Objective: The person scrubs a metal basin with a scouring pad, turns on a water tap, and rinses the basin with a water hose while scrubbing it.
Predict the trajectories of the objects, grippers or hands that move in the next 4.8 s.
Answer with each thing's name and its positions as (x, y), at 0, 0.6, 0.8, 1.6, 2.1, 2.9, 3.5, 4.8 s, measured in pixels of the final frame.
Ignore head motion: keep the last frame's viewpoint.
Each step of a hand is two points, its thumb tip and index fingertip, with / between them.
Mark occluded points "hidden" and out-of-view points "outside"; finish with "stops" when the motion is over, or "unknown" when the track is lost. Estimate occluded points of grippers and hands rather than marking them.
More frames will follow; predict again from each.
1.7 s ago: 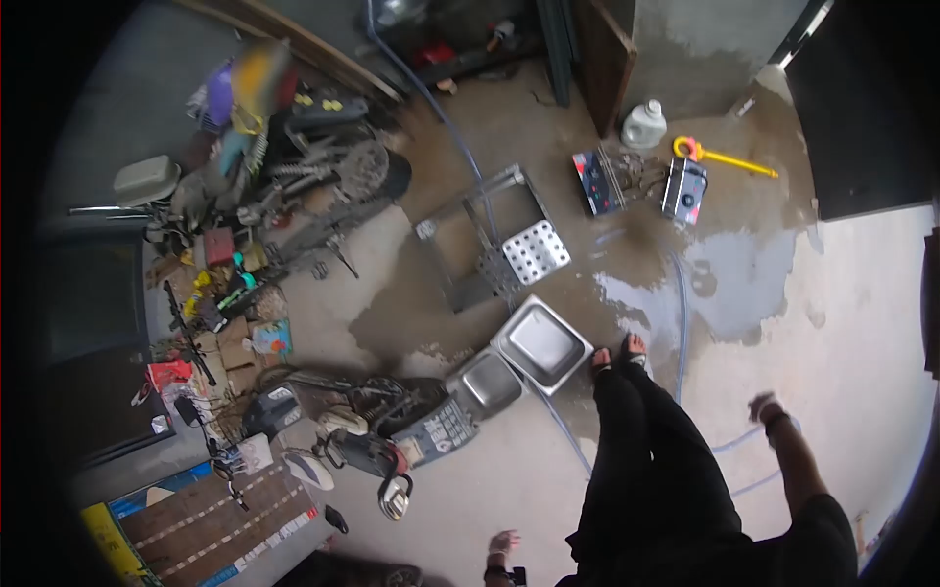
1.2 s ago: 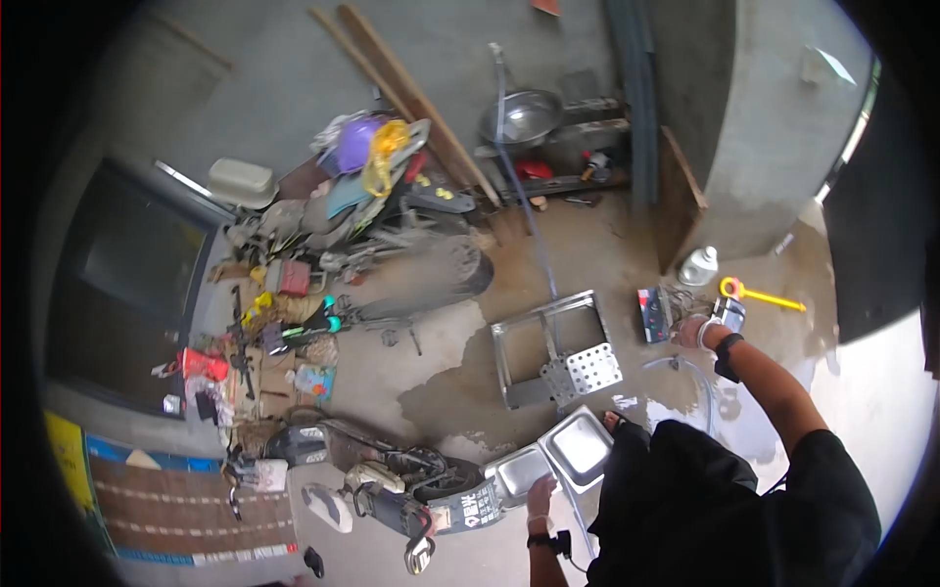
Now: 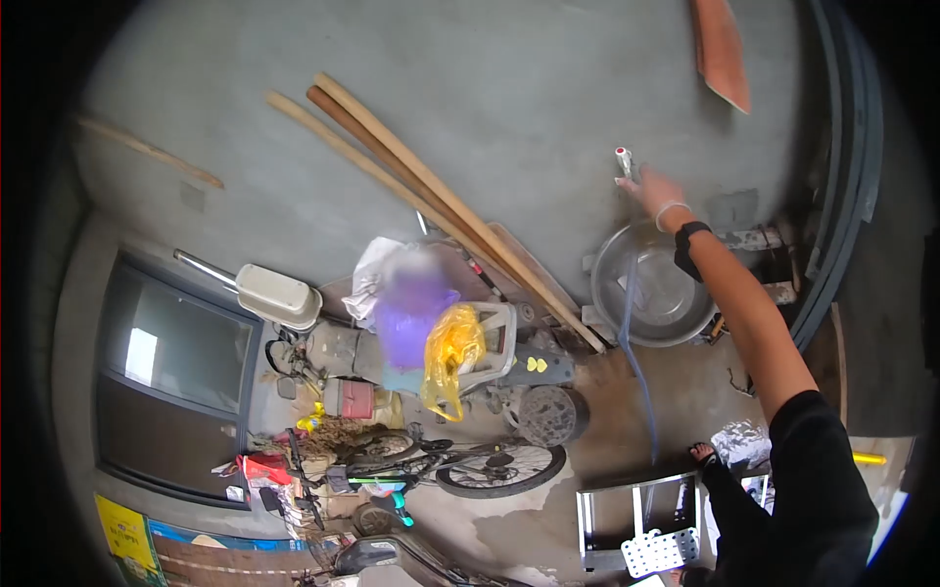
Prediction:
translucent blue water hose: (637, 374) (637, 374) (637, 374) (637, 374) (637, 374) (637, 374) (637, 374) (706, 573)
left hand: (605, 544)/(610, 544) (613, 524)/(617, 526) (613, 524)/(617, 526) (615, 557)/(619, 555) outside outside outside outside
right hand: (626, 183)/(644, 183) (620, 160)/(630, 158) (623, 159)/(628, 155) (706, 324)/(714, 321) (782, 580)/(790, 576) outside outside (703, 576)/(705, 570)

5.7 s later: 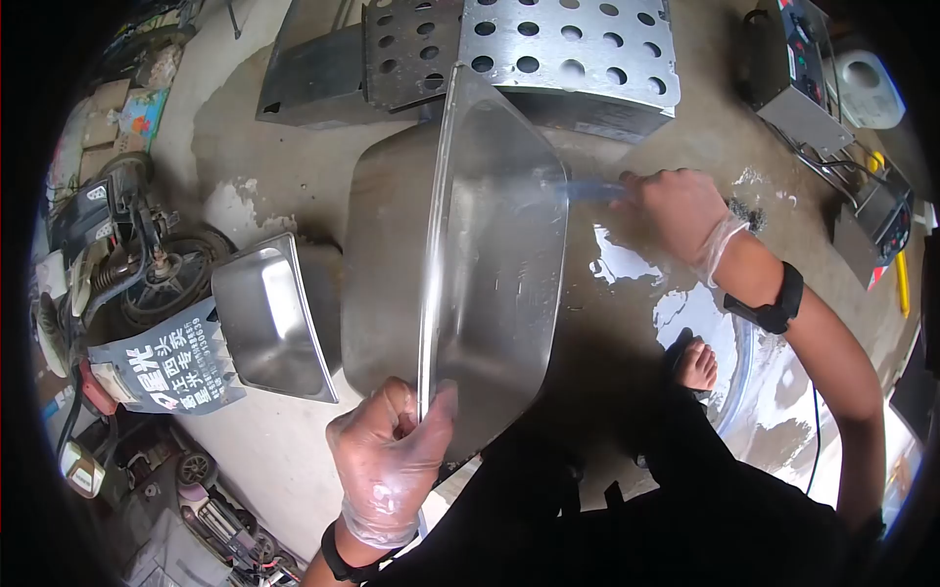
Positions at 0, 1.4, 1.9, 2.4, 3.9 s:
translucent blue water hose: (632, 192) (617, 199) (616, 200) (613, 203) (636, 232)
left hand: (446, 392)/(416, 432) (465, 393)/(432, 432) stops
right hand: (625, 204)/(637, 193) (607, 212)/(618, 210) (608, 214)/(624, 216) (603, 223)/(619, 217) (640, 249)/(654, 251)

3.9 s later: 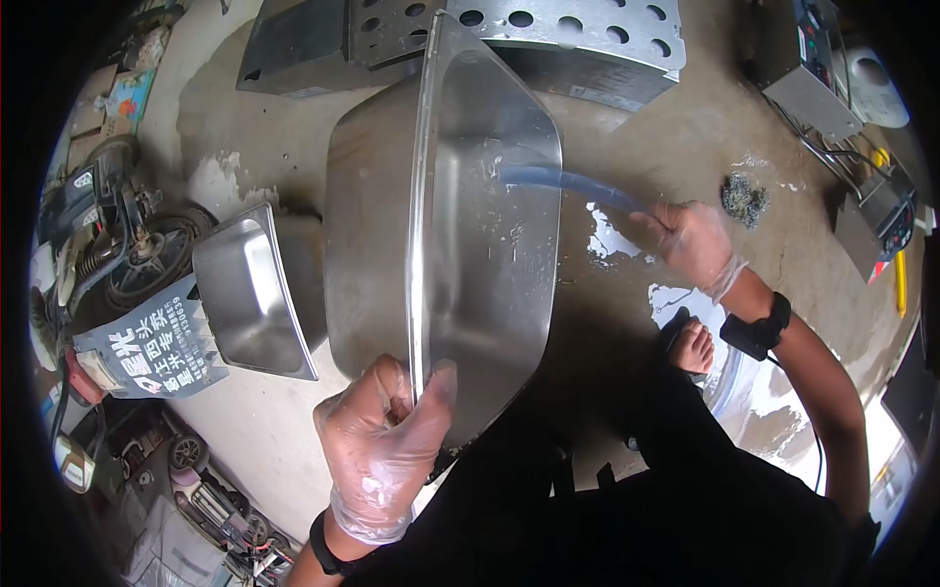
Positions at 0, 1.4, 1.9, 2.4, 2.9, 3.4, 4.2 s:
translucent blue water hose: (632, 205) (654, 205) (638, 208) (633, 207) (648, 188) (651, 193) (654, 186)
right hand: (638, 219)/(653, 223) (673, 239)/(692, 258) (666, 247)/(683, 260) (659, 244)/(676, 259) (673, 228)/(687, 250) (675, 232)/(693, 252) (674, 205)/(688, 192)

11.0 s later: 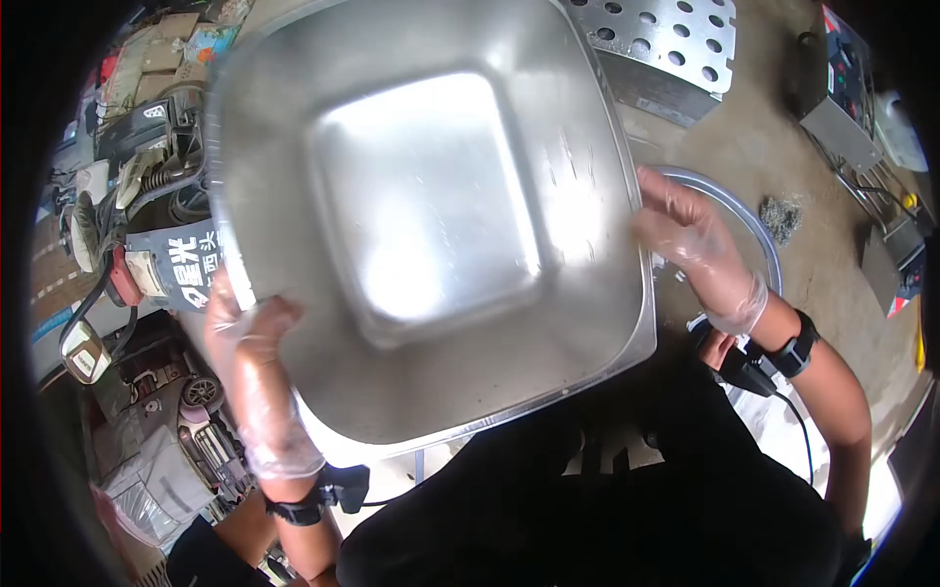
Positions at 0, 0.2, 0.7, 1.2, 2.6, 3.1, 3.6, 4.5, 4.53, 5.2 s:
large stainless steel basin: (429, 220) (499, 245) (534, 237) stops
translucent blue water hose: (727, 198) (727, 198) (727, 198) (727, 198) (727, 198) (689, 186) (679, 170) (744, 180) stops
steel wool scouring pad: (780, 219) (780, 219) (780, 219) (780, 219) (607, 260) (521, 252) (548, 236) (659, 163) (660, 164) (667, 168)
left hand: (285, 303)/(272, 246) (380, 291)/(371, 273) (453, 291)/(438, 299) (440, 251)/(427, 247) (606, 273)/(598, 222) (531, 258)/(523, 240) (562, 242)/(546, 218) (684, 153)/(673, 147) (685, 153)/(672, 146) (692, 151)/(676, 138)
right hand: (629, 217)/(603, 174) (645, 252)/(629, 211) (646, 288)/(639, 244) (632, 278)/(628, 214) (632, 247)/(637, 209) (650, 182)/(650, 157) (681, 178)/(683, 161) (761, 188)/(767, 183) stops

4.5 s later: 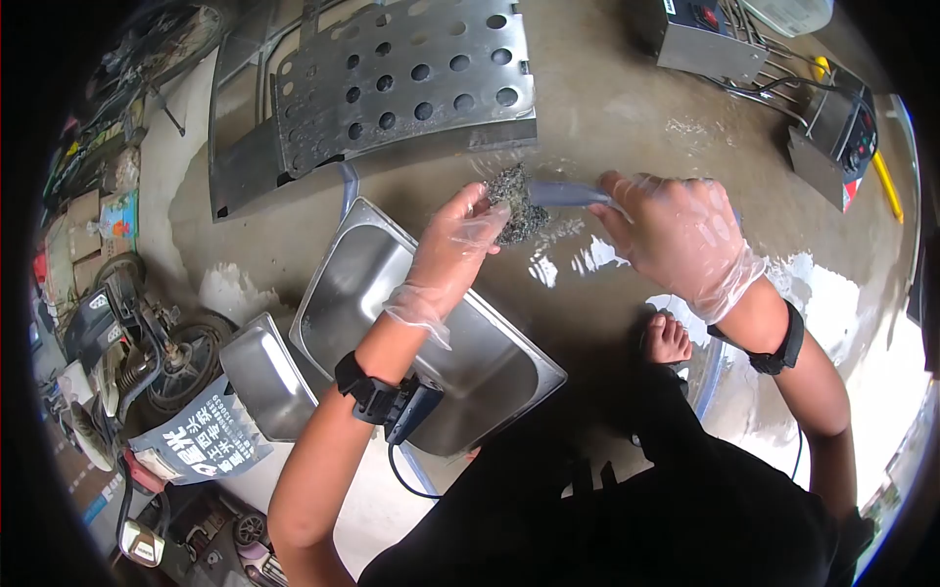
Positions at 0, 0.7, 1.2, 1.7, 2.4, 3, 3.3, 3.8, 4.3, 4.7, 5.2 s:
translucent blue water hose: (595, 195) (593, 193) (600, 193) (595, 199) (598, 192) (600, 192) (590, 207) (595, 196) (595, 228) (533, 281) (450, 380)
steel wool scouring pad: (514, 205) (525, 204) (515, 198) (520, 204) (540, 211) (540, 200) (533, 218) (531, 197) (381, 338) (383, 379) (364, 431)
left hand: (508, 211)/(503, 199) (516, 203)/(505, 185) (517, 188)/(517, 189) (537, 204)/(516, 193) (527, 199)/(528, 193) (518, 181)/(524, 180) (533, 181)/(551, 207) (528, 168)/(538, 186) (389, 344)/(394, 318) (385, 390)/(395, 367) (367, 413)/(368, 416)
right hand: (604, 211)/(615, 193) (601, 206)/(610, 187) (613, 211)/(626, 190) (604, 209)/(614, 190) (606, 202)/(615, 187) (602, 206)/(617, 196) (595, 221)/(607, 203) (606, 211)/(618, 186) (591, 243)/(593, 214) (538, 300)/(536, 264) (473, 382)/(456, 358)

